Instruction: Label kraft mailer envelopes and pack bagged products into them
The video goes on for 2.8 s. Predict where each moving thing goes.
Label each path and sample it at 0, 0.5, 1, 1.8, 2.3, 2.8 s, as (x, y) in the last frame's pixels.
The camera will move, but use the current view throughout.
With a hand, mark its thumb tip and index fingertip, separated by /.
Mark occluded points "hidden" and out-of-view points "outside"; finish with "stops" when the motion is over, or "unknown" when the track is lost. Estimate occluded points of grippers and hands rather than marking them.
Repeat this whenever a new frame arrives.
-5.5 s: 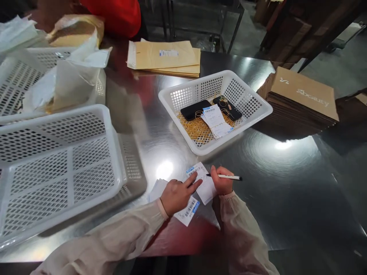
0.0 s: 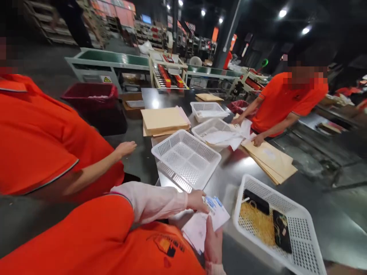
blue-and-white shipping labels: (210, 217) (195, 229) (195, 251) (207, 240) (212, 235) hidden
left hand: (208, 213)/(206, 196) (205, 230)/(207, 214) unknown
right hand: (209, 217)/(212, 209) (199, 226)/(208, 218) (209, 240)/(207, 232) (219, 258)/(218, 266) (219, 236)/(218, 227) unknown

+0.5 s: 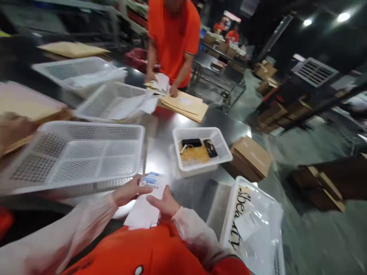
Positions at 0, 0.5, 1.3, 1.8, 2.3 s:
blue-and-white shipping labels: (149, 197) (157, 209) (163, 194) (166, 187) hidden
right hand: (150, 192)/(157, 180) (164, 193)/(161, 189) (178, 194)/(180, 198) (171, 183)/(170, 178) unknown

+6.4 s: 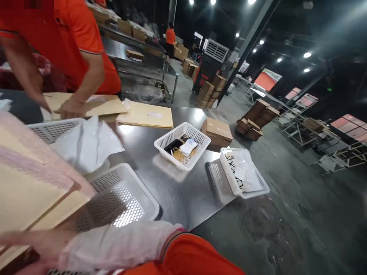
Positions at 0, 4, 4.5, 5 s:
white basket of bagged products: (244, 172) (107, 218) (89, 221) (78, 235)
stack of kraft mailers: hidden (184, 187) (176, 172) (181, 180)
strip of yellow-and-white shipping labels: hidden (196, 182) (157, 211) (156, 206)

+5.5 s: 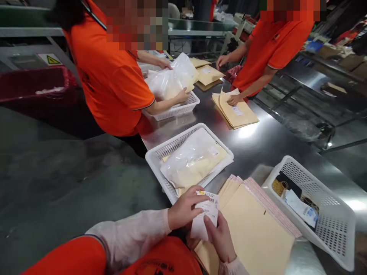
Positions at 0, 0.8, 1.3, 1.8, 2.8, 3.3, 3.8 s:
strip of yellow-and-white shipping labels: (205, 214) outside outside outside outside outside outside
kraft mailer with pink flap: (255, 231) (255, 231) (255, 231) (255, 231) (255, 231) (255, 231) (267, 256)
yellow-and-white shipping label: hidden hidden hidden hidden hidden (232, 249) (248, 263)
left hand: (204, 212)/(210, 200) outside unknown
right hand: (204, 214)/(204, 206) outside outside unknown

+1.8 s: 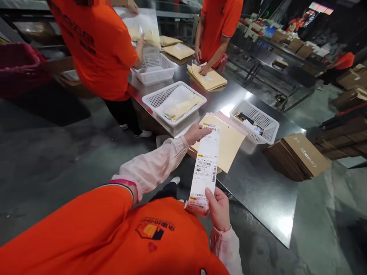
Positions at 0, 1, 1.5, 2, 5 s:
strip of yellow-and-white shipping labels: (205, 170) (203, 164) (190, 172) (213, 142) (174, 139)
kraft mailer with pink flap: (222, 142) (222, 142) (222, 142) (232, 142) (179, 93)
yellow-and-white shipping label: hidden hidden (212, 144) (220, 142) (174, 97)
left hand: (214, 131)/(211, 132) (211, 153)/(208, 156) (190, 175)/(191, 179) (216, 149)/(217, 150) (173, 135)/(178, 146)
right hand: (207, 188)/(202, 185) (212, 150)/(212, 153) (218, 140)/(228, 136) (238, 146)/(244, 148) (187, 121)/(188, 114)

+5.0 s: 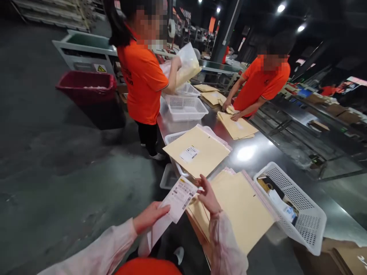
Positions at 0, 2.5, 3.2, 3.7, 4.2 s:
strip of yellow-and-white shipping labels: (172, 208) (149, 193) (198, 206) (204, 220) (193, 188)
kraft mailer with pink flap: (238, 210) (238, 210) (194, 150) stops
left hand: (171, 208)/(174, 217) (159, 145)/(156, 173) (190, 165)/(193, 160) (212, 205)/(206, 205) (195, 187)/(193, 178)
right hand: (195, 189)/(199, 176) (170, 184)/(165, 191) (207, 203)/(208, 206) (215, 214)/(215, 225) (270, 236)/(257, 231)

